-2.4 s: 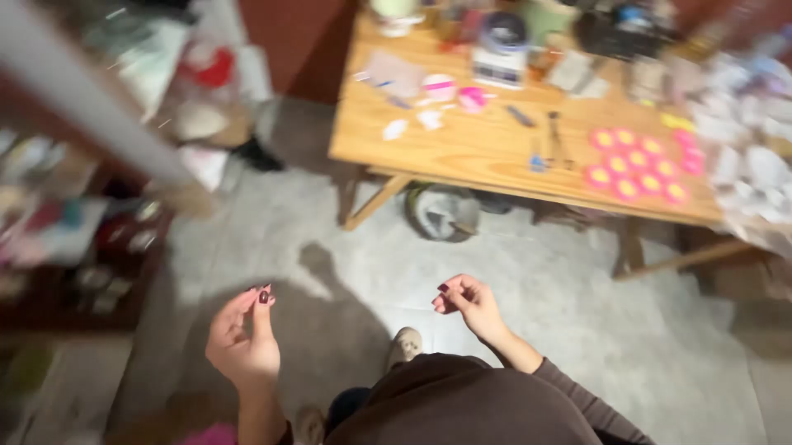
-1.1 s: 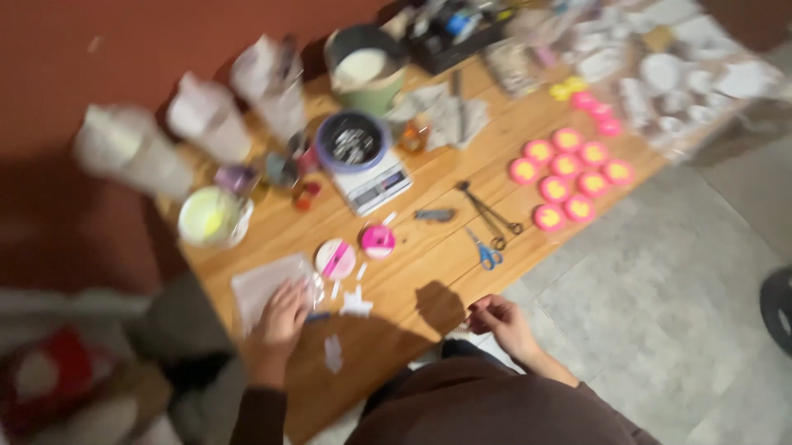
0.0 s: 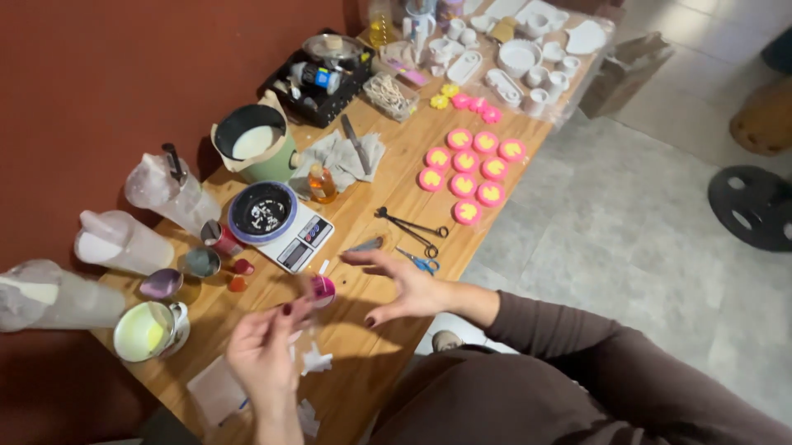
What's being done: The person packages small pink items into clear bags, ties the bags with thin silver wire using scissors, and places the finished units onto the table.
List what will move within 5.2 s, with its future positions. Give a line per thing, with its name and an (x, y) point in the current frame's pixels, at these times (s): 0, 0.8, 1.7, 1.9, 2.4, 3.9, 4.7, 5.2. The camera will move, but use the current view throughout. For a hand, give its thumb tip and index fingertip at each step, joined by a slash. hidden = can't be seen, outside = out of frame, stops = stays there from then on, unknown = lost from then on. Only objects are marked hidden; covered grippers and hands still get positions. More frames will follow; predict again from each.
small clear plastic bag: (301, 329) (373, 263) (391, 262) (394, 264) (393, 266) (391, 279) (396, 295) (384, 307)
blue-handled scissors: (420, 261) (420, 261) (420, 261) (420, 261) (420, 261) (455, 283) (427, 269) (359, 290)
left hand: (280, 312)/(275, 310) (355, 302)/(346, 294) (359, 295)/(359, 285) (358, 298)/(352, 293) (356, 300)/(351, 298) (372, 303)/(366, 293) (379, 324)/(372, 316) (349, 322)/(345, 298)
right hand: (363, 311)/(345, 257) (392, 209)/(376, 221) (427, 223)/(422, 221) (431, 227)/(431, 226) (431, 228)/(431, 224) (472, 287)/(467, 281) (451, 255)/(447, 245) (366, 277)/(360, 267)

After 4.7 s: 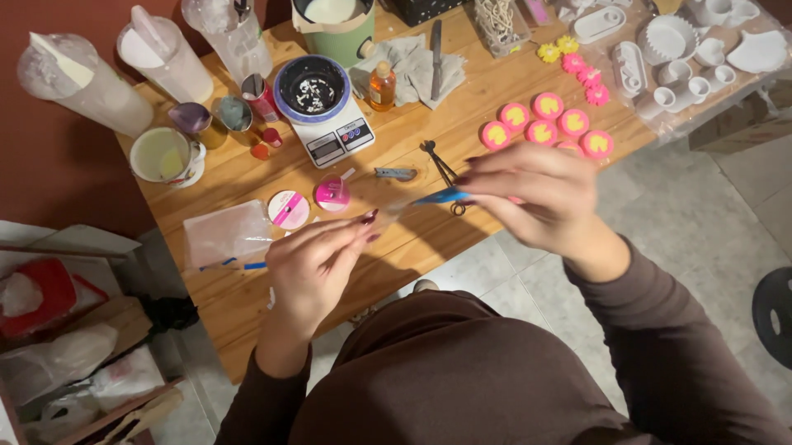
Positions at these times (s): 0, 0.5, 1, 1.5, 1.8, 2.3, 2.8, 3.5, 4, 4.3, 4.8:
small clear plastic bag: (394, 218) (376, 226) (370, 224) (395, 265) (365, 260) stops
blue-handled scissors: (436, 198) (360, 192) (393, 157) (434, 234) (416, 226) stops
small white label sticker: hidden hidden hidden hidden hidden hidden hidden (259, 304) (278, 276) (267, 276) (231, 351)
left hand: (364, 231)/(361, 220) (337, 219)/(343, 196) (330, 213)/(347, 200) (374, 257)/(373, 235) (343, 265)/(337, 257) (255, 313)/(250, 310) (239, 320)/(228, 317) (256, 336)/(246, 318) (263, 297)/(260, 289) (257, 285)/(240, 271) (242, 354)/(227, 337)
right hand: (467, 193)/(468, 179) (373, 178)/(370, 166) (408, 132)/(411, 121) (448, 245)/(451, 240) (440, 253)/(448, 242) (401, 284)/(402, 276) (354, 289)/(352, 282) (272, 292)/(272, 287) (295, 267)/(295, 266) (289, 277)/(289, 275) (224, 352)/(215, 350)

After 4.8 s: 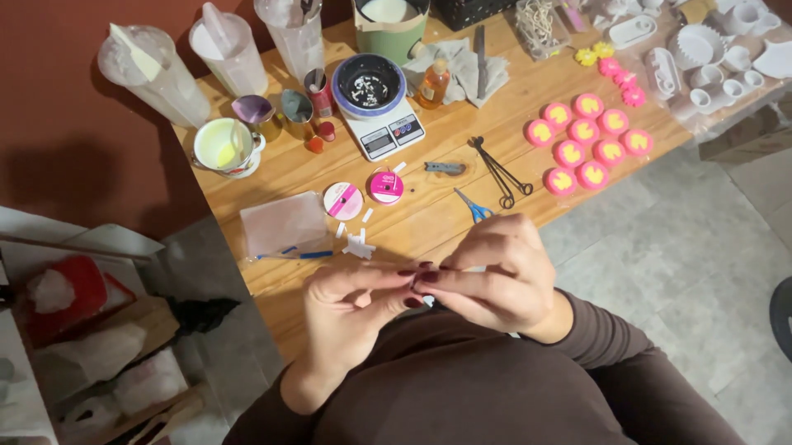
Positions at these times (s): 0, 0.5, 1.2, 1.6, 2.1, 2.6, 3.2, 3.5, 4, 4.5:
small white label sticker: (418, 286) (429, 307) (430, 312) (430, 312) (430, 315) (433, 313) (431, 317) stops
left hand: (409, 295)/(401, 277) (422, 314)/(418, 300) (431, 323)/(417, 307) (432, 327)/(417, 308) (434, 328)/(416, 310) (437, 332)/(418, 311) stops
right hand: (421, 283)/(434, 273) (421, 304)/(442, 301) (436, 310)/(441, 305) (436, 311)/(440, 304) (436, 313)/(440, 306) (425, 315)/(446, 306) (429, 316)/(445, 309) (431, 313)/(441, 307) (421, 315)/(447, 309) (419, 320)/(444, 311)

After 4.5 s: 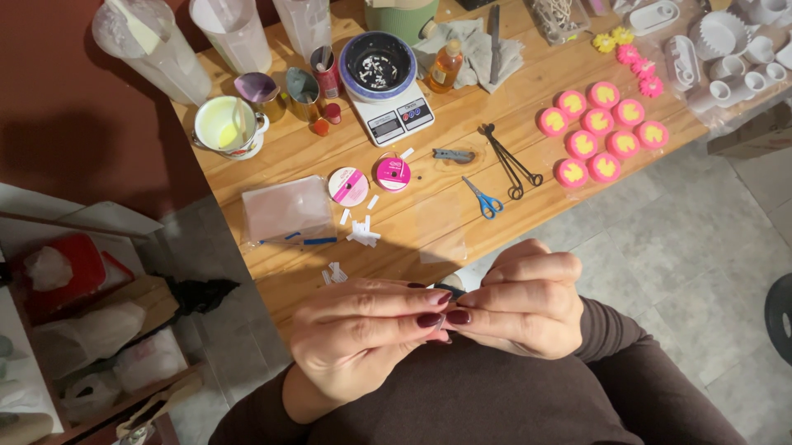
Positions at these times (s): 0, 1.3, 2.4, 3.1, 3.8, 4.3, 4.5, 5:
small white label sticker: (443, 320) (438, 319) (340, 259) (433, 232) (433, 256) (434, 253) (434, 253) (444, 247)
left hand: (441, 333)/(430, 317) (438, 332)/(423, 317) (343, 268)/(330, 257) (423, 260)/(409, 249) (445, 284)/(429, 262) (448, 284)/(433, 260) (452, 287)/(438, 263) (437, 284)/(434, 258)
right hand: (429, 319)/(455, 312) (425, 319)/(453, 311) (365, 235)/(363, 220) (440, 221)/(437, 222) (432, 249)/(432, 248) (427, 218)/(439, 212) (437, 216)/(440, 183) (443, 216)/(445, 211)

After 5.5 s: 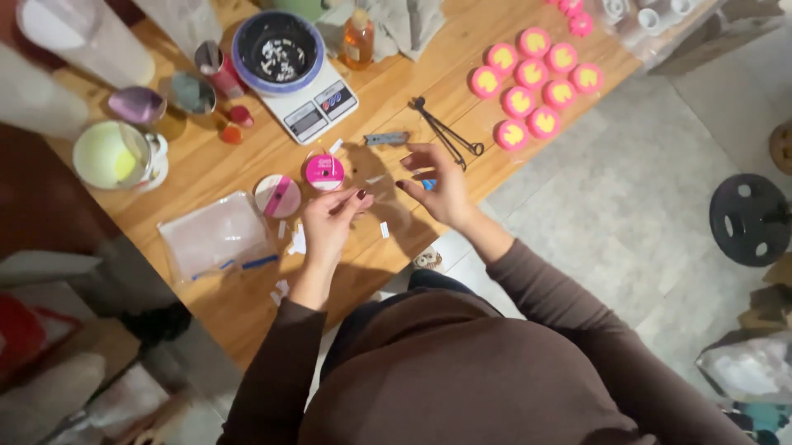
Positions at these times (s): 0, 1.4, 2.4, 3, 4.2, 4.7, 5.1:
small clear plastic bag: (381, 208) (379, 229) (359, 196) (359, 198) (341, 183) (364, 148) (390, 106)
blue-handled scissors: (421, 184) (390, 228) (434, 184) (371, 178) (410, 197) stops
small white label sticker: (384, 229) (370, 244) hidden hidden hidden hidden hidden
pink flower-shaped candle: (580, 25) (580, 25) (580, 25) (580, 25) (580, 25) (599, 48) (587, 48)
left hand: (361, 197)/(365, 191) (367, 215)/(354, 174) (343, 207)/(345, 201) (343, 201)/(344, 199) (284, 196)/(303, 179) unknown
right hand: (399, 192)/(404, 158) (395, 228)/(397, 219) (448, 189)/(451, 178) (381, 182)/(375, 168) (558, 110)/(564, 106) (570, 70)/(594, 56) (579, 66)/(591, 55)

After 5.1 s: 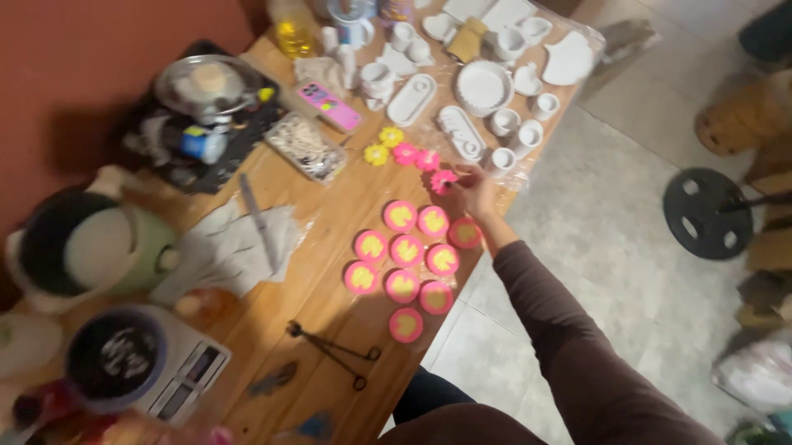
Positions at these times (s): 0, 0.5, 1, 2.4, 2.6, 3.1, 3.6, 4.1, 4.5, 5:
pink flower-shaped candle: (442, 182) outside outside outside outside outside outside outside outside outside
right hand: (449, 184)/(455, 169) outside outside outside outside outside outside outside outside outside

